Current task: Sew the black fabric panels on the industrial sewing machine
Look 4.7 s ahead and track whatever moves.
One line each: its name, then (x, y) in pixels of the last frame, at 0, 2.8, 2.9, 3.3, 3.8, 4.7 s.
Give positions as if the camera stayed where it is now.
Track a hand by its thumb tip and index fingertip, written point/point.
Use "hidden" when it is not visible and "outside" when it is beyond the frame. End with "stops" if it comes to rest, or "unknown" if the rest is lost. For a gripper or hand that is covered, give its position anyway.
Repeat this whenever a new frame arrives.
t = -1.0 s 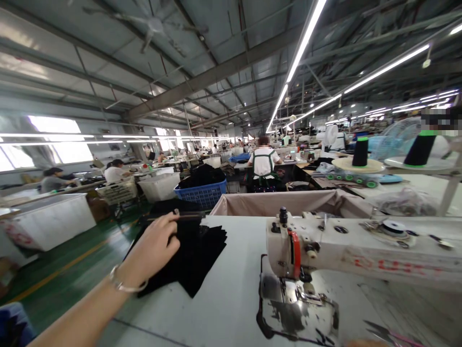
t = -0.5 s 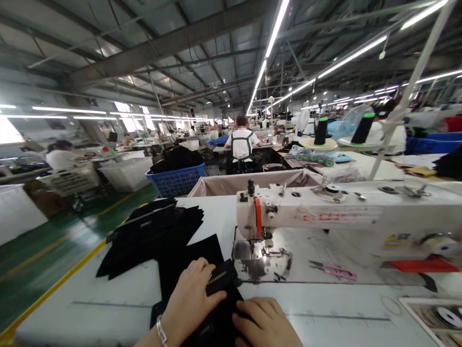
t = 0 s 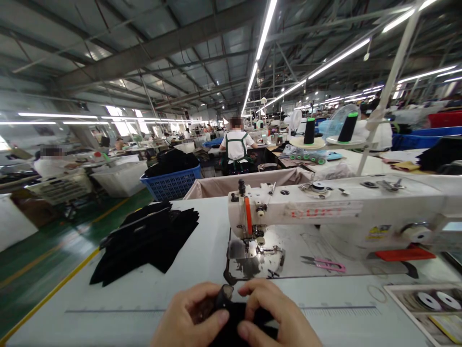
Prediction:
black fabric panel with zipper edge: (232, 323) (224, 269) (228, 273) (221, 269) (223, 269) (221, 265)
right hand: (248, 325)/(250, 325) (248, 268)/(241, 259) (248, 271)/(242, 261) (260, 274)/(245, 265) (260, 274)/(247, 265) (281, 267)/(264, 262)

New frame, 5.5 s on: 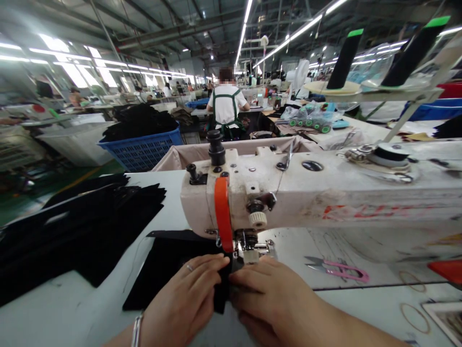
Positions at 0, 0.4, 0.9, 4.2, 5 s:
black fabric panel with zipper edge: (180, 270) (181, 270) (181, 265) (196, 285) (203, 285)
left hand: (207, 288)/(225, 281) (204, 288)/(223, 283) (226, 287)/(231, 280) (200, 268)/(222, 262) (220, 297)/(238, 267)
right hand: (242, 311)/(233, 304) (235, 325)/(232, 310) (233, 309)/(233, 307) (259, 253)/(252, 255) (243, 316)/(232, 304)

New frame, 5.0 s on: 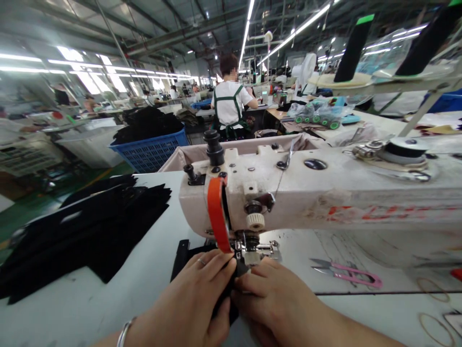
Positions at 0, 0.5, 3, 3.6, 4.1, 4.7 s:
black fabric panel with zipper edge: (206, 284) (203, 294) hidden (205, 256) (202, 233) (199, 228)
left hand: (223, 297)/(241, 267) (179, 301)/(165, 296) unknown
right hand: (246, 316)/(235, 304) (252, 306)/(233, 297) unknown

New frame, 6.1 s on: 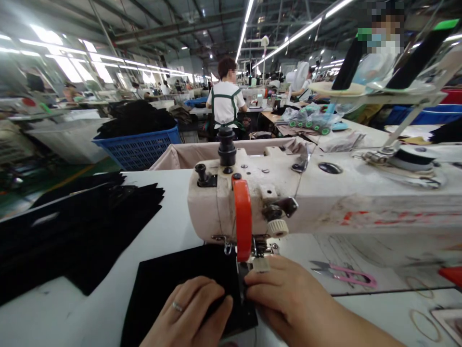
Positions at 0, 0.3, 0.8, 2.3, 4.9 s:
black fabric panel with zipper edge: (186, 291) (184, 295) (183, 273) (181, 247) hidden
left hand: (225, 337)/(232, 302) (239, 332)/(242, 307) (230, 296)/(240, 281) (231, 263)/(237, 267) unknown
right hand: (260, 299)/(244, 306) (254, 299)/(239, 302) (260, 296)/(235, 278) (245, 273)/(238, 277) unknown

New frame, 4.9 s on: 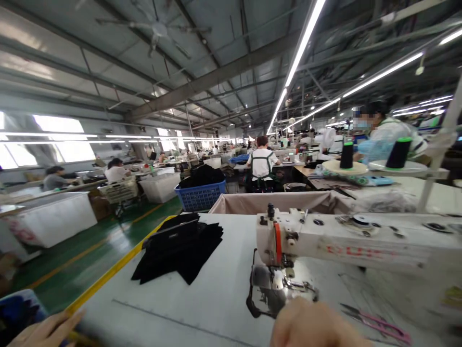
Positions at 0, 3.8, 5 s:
black fabric panel with zipper edge: (173, 238) hidden (244, 305)

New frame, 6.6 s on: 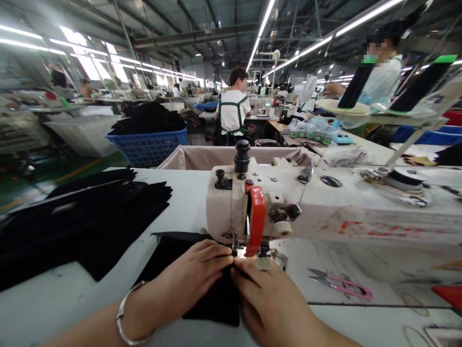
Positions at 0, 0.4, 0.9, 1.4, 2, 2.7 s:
black fabric panel with zipper edge: (191, 280) (187, 278) (187, 274) (182, 273) (190, 250) (189, 246)
left hand: (217, 272)/(238, 263) (219, 272)/(238, 266) (218, 323)/(237, 284) (220, 294)/(238, 286) (227, 279)/(237, 277) (225, 280)/(235, 280)
right hand: (246, 295)/(229, 275) (245, 296)/(228, 272) (275, 272)/(259, 265) unknown

